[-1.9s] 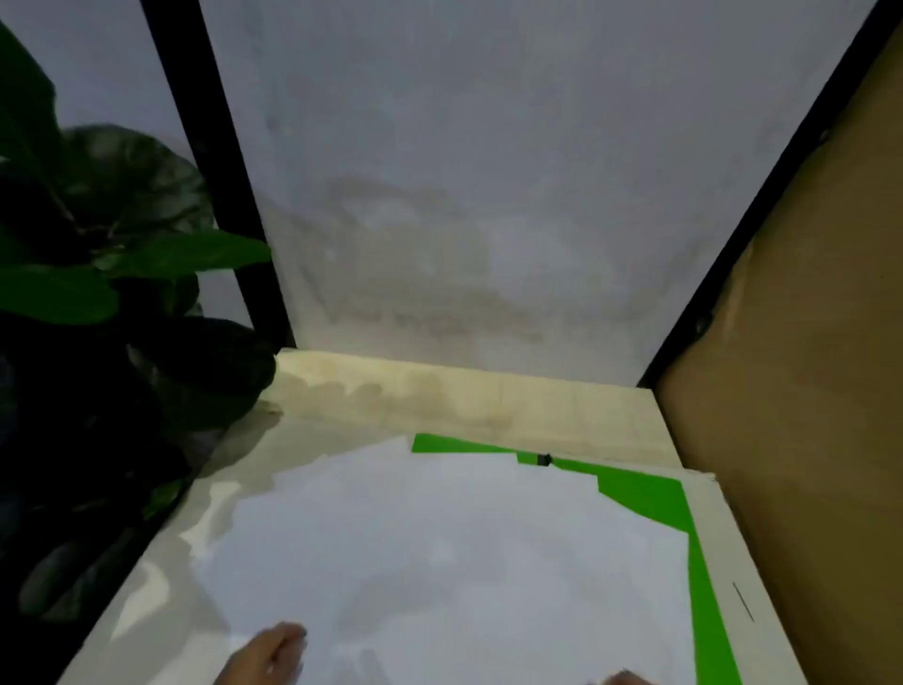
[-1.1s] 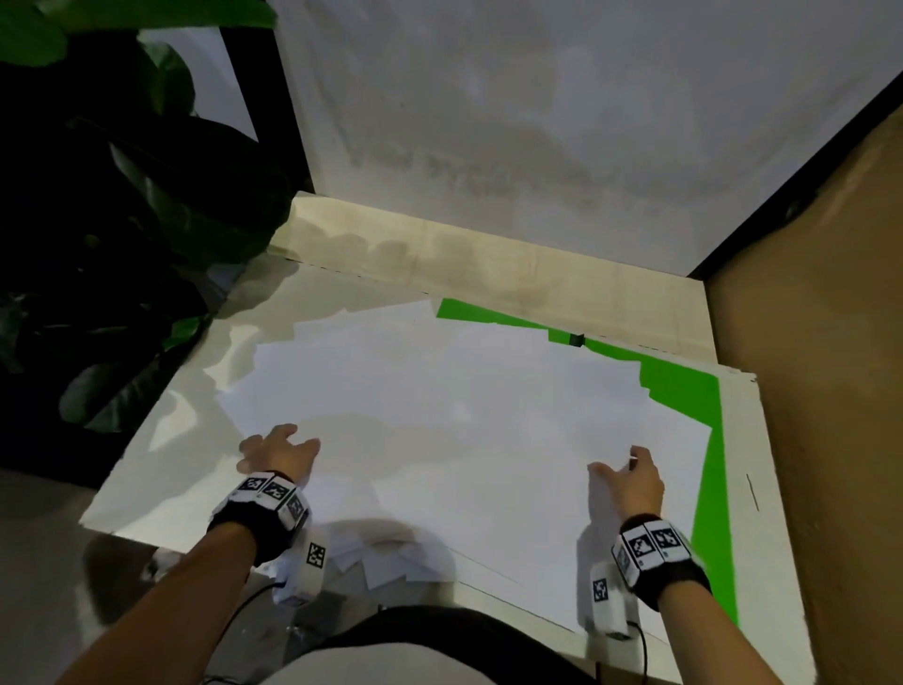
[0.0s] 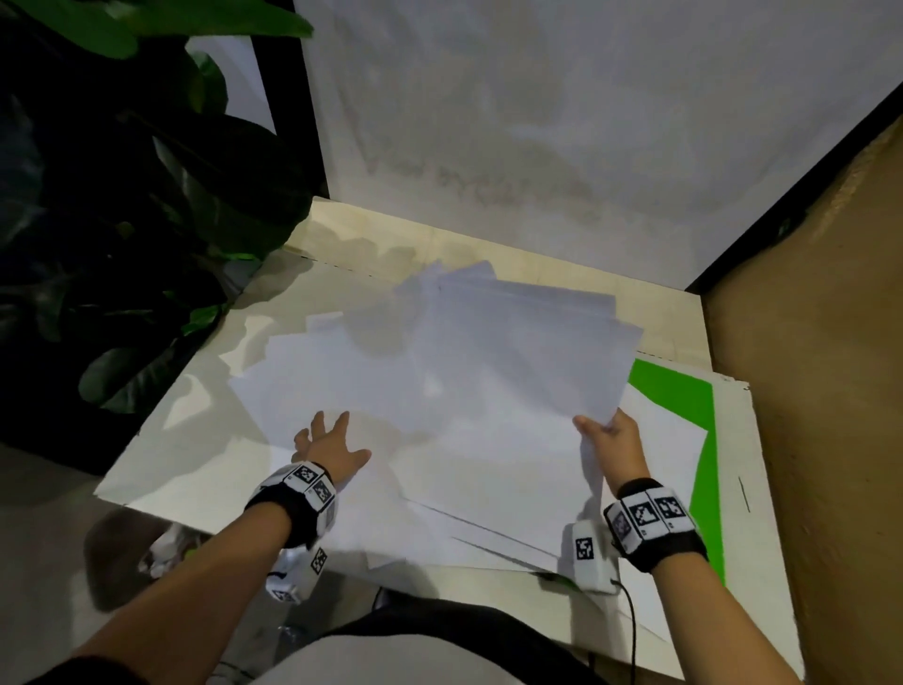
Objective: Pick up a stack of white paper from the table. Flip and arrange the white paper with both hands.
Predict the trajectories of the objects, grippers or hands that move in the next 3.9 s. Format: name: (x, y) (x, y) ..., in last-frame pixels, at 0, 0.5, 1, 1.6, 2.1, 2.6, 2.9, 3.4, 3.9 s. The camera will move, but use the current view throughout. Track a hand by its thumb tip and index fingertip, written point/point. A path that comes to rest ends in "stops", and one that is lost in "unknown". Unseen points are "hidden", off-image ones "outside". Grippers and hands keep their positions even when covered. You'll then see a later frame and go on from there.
stack of white paper: (501, 395) (574, 306) (581, 291) (628, 251) (538, 358) (522, 359) (505, 403) (514, 413) (496, 389)
left hand: (366, 451)/(343, 413) (452, 346)/(420, 294) (442, 273)/(413, 273) (521, 251)/(508, 194) (469, 304)/(442, 254) (448, 326)/(442, 299) (447, 362)/(443, 346) (431, 319)/(457, 310) (445, 358)/(435, 348)
right hand: (578, 420)/(579, 403) (682, 331)/(688, 308) (699, 343)/(709, 318) (661, 321)/(686, 312) (593, 350)/(615, 336) (576, 374)/(592, 357) (573, 381)/(581, 376) (628, 356)/(596, 370) (555, 391)/(558, 385)

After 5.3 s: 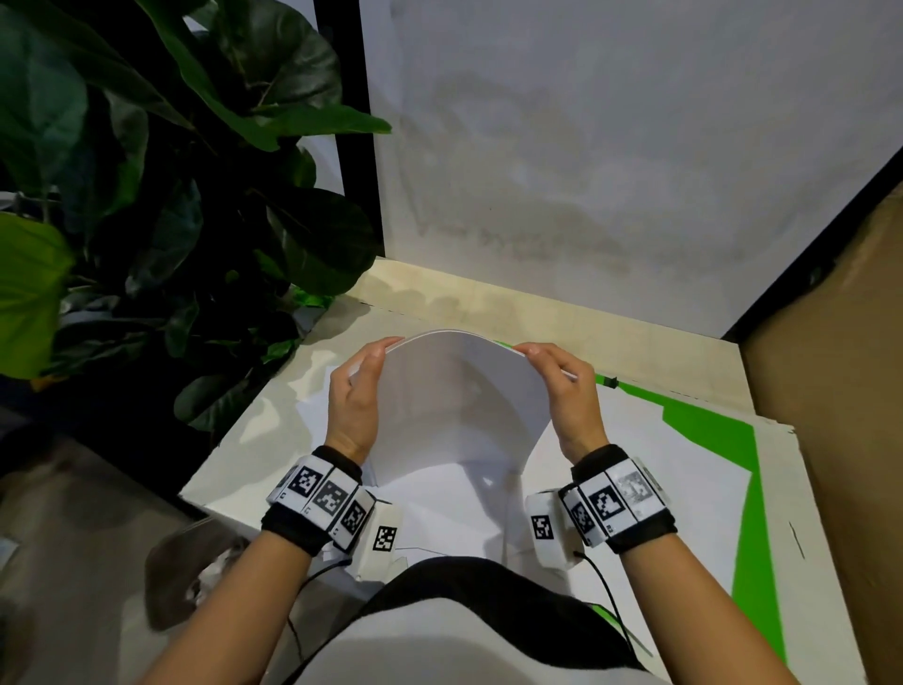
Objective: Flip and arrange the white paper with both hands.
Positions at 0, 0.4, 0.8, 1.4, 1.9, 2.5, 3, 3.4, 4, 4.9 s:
stack of white paper: (456, 400) (456, 405) (456, 402) (443, 400) (444, 406) (438, 410) (435, 413) (435, 415) (426, 414) (433, 377)
left hand: (380, 343)/(410, 341) (378, 345)/(414, 336) (417, 372)/(405, 352) (386, 384)/(371, 365) (385, 387)/(371, 367) (348, 341)/(389, 349) (346, 349)/(384, 342) (394, 409)/(374, 383) (385, 385)/(385, 380) (365, 369)/(357, 362)
right hand: (529, 349)/(509, 351) (525, 339)/(516, 343) (501, 380)/(508, 356) (501, 377)/(506, 361) (501, 388)/(500, 370) (513, 341)/(506, 351) (510, 340)/(503, 352) (506, 346)/(522, 307) (401, 402)/(404, 328) (494, 364)/(490, 351)

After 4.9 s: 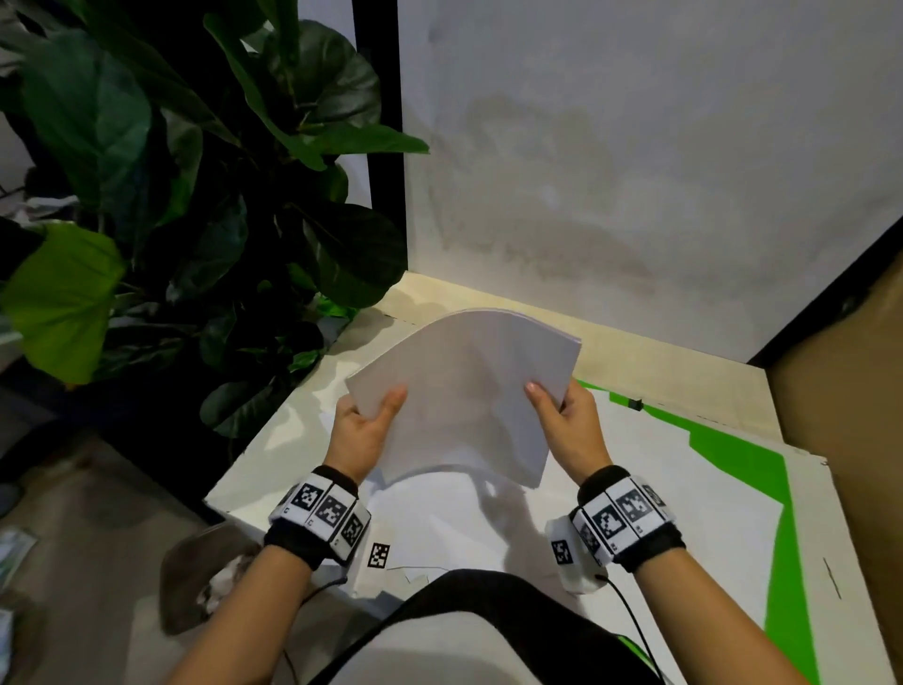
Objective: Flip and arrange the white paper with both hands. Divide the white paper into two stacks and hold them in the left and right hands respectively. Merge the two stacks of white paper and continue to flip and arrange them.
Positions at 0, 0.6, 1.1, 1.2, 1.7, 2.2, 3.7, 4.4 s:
stack of white paper: (466, 395) (513, 386) (461, 431) (460, 430) (455, 442) (464, 438) (467, 399) (533, 316)
small bunch of white sheets: (677, 501) (677, 501) (633, 515) (634, 515) (635, 513) (616, 487) (721, 350) (669, 318)
left hand: (398, 385)/(390, 377) (437, 421)/(432, 441) (413, 450)/(408, 463) (411, 451)/(408, 461) (406, 464)/(399, 468) (417, 456)/(417, 460) (432, 410)/(434, 406) (483, 376)/(468, 362)
right hand: (528, 384)/(524, 371) (575, 386)/(575, 374) (687, 552)/(747, 593) (675, 543)/(738, 583) (675, 555)/(703, 573) (631, 517)/(671, 537) (762, 427)/(765, 424) (614, 430)/(629, 406)

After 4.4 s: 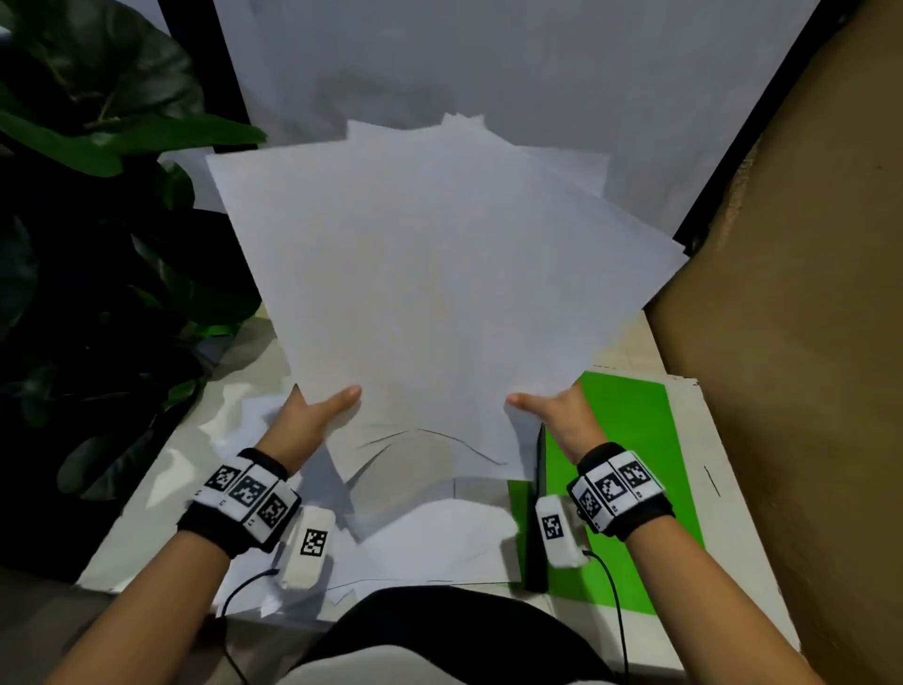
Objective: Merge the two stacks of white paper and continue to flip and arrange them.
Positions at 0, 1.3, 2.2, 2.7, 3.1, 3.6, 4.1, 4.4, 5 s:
stack of white paper: (409, 304) (415, 354) (396, 356) (389, 382) (386, 397) (364, 363) (389, 342) (399, 391) (398, 408)
left hand: (364, 377)/(352, 364) (367, 363)/(356, 351) (334, 355)/(306, 336) (337, 376)/(310, 346) (336, 392)/(336, 370) (268, 311)/(281, 307) (330, 389)/(315, 375) (345, 384)/(326, 368) (342, 393)/(329, 372)
right hand: (508, 400)/(518, 374) (474, 368)/(480, 354) (460, 345)/(470, 319) (450, 367)/(456, 344) (441, 372)/(453, 361) (438, 377)/(432, 358) (434, 372)/(440, 351) (442, 379)/(449, 364) (459, 384)/(457, 373)

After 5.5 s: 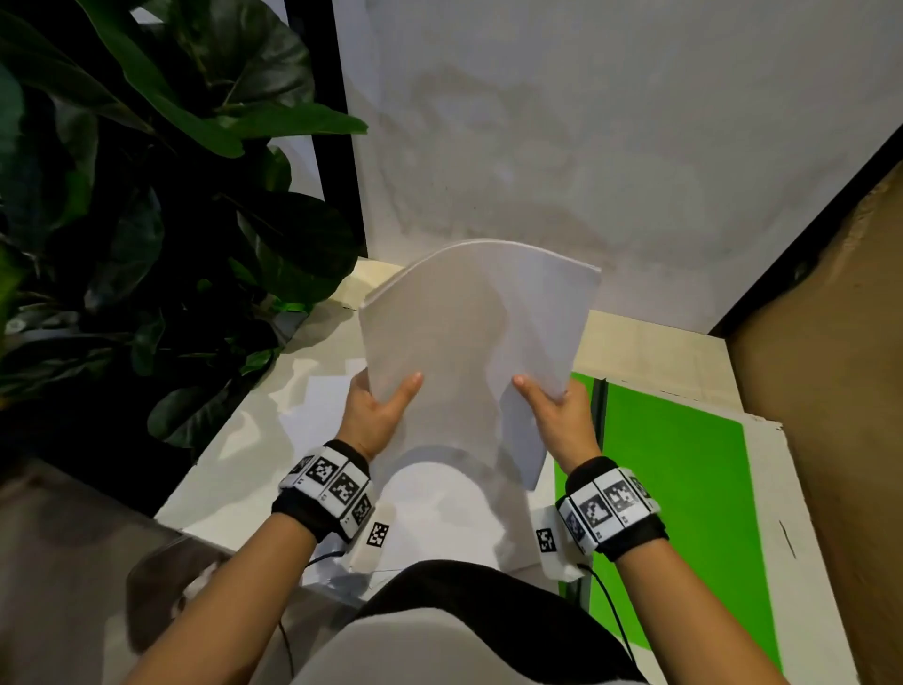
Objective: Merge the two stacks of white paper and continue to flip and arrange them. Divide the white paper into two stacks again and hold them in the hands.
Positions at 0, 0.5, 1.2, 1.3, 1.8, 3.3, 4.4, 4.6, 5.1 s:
stack of white paper: (466, 353) (478, 410) (477, 420) (478, 416) (467, 420) (481, 414) (466, 383) (473, 370) (461, 372)
left hand: (412, 373)/(405, 354) (428, 372)/(418, 374) (398, 354)/(432, 351) (404, 356)/(438, 352) (434, 371)/(436, 373) (389, 409)/(387, 390) (403, 333)/(402, 325) (419, 357)/(427, 347) (403, 404)/(392, 395)
right hand: (516, 379)/(517, 365) (525, 383)/(531, 383) (556, 352)/(543, 377) (557, 351)/(543, 368) (525, 374)/(530, 316) (542, 419)/(554, 413) (523, 360)/(526, 352) (527, 365)/(526, 351) (518, 379)/(515, 367)

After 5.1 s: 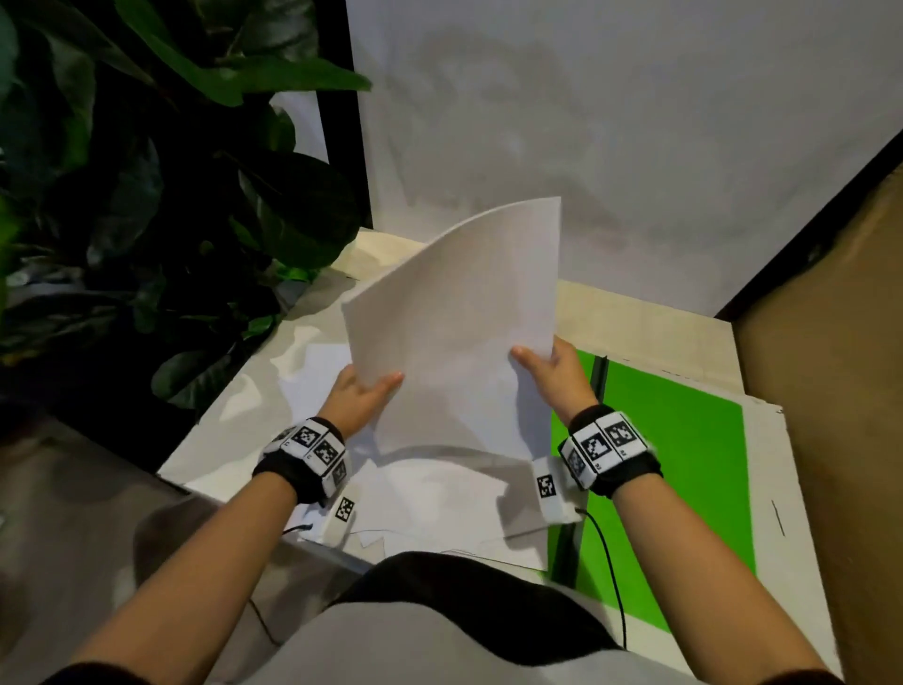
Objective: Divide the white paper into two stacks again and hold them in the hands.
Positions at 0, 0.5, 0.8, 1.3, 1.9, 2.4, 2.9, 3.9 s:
stack of white paper: (459, 339) (344, 396) (331, 385) (331, 363) (332, 359) (336, 370) (300, 345) (383, 378)
fanned bunch of white sheets: (444, 487) (467, 433) (444, 419) (476, 388) (465, 416) (461, 412) (487, 375) (630, 414)
left hand: (400, 369)/(389, 360) (291, 398)/(287, 392) (283, 386)/(283, 378) (286, 364)/(285, 354) (285, 362)/(285, 352) (289, 370)/(286, 359) (255, 355)/(252, 348) (340, 379)/(334, 370)
right hand: (515, 348)/(514, 337) (492, 447)/(559, 434) (465, 459)/(504, 460) (538, 436)/(554, 428) (511, 459)/(555, 471) (512, 471)/(520, 463) (586, 442)/(599, 444) (717, 509)/(723, 495)

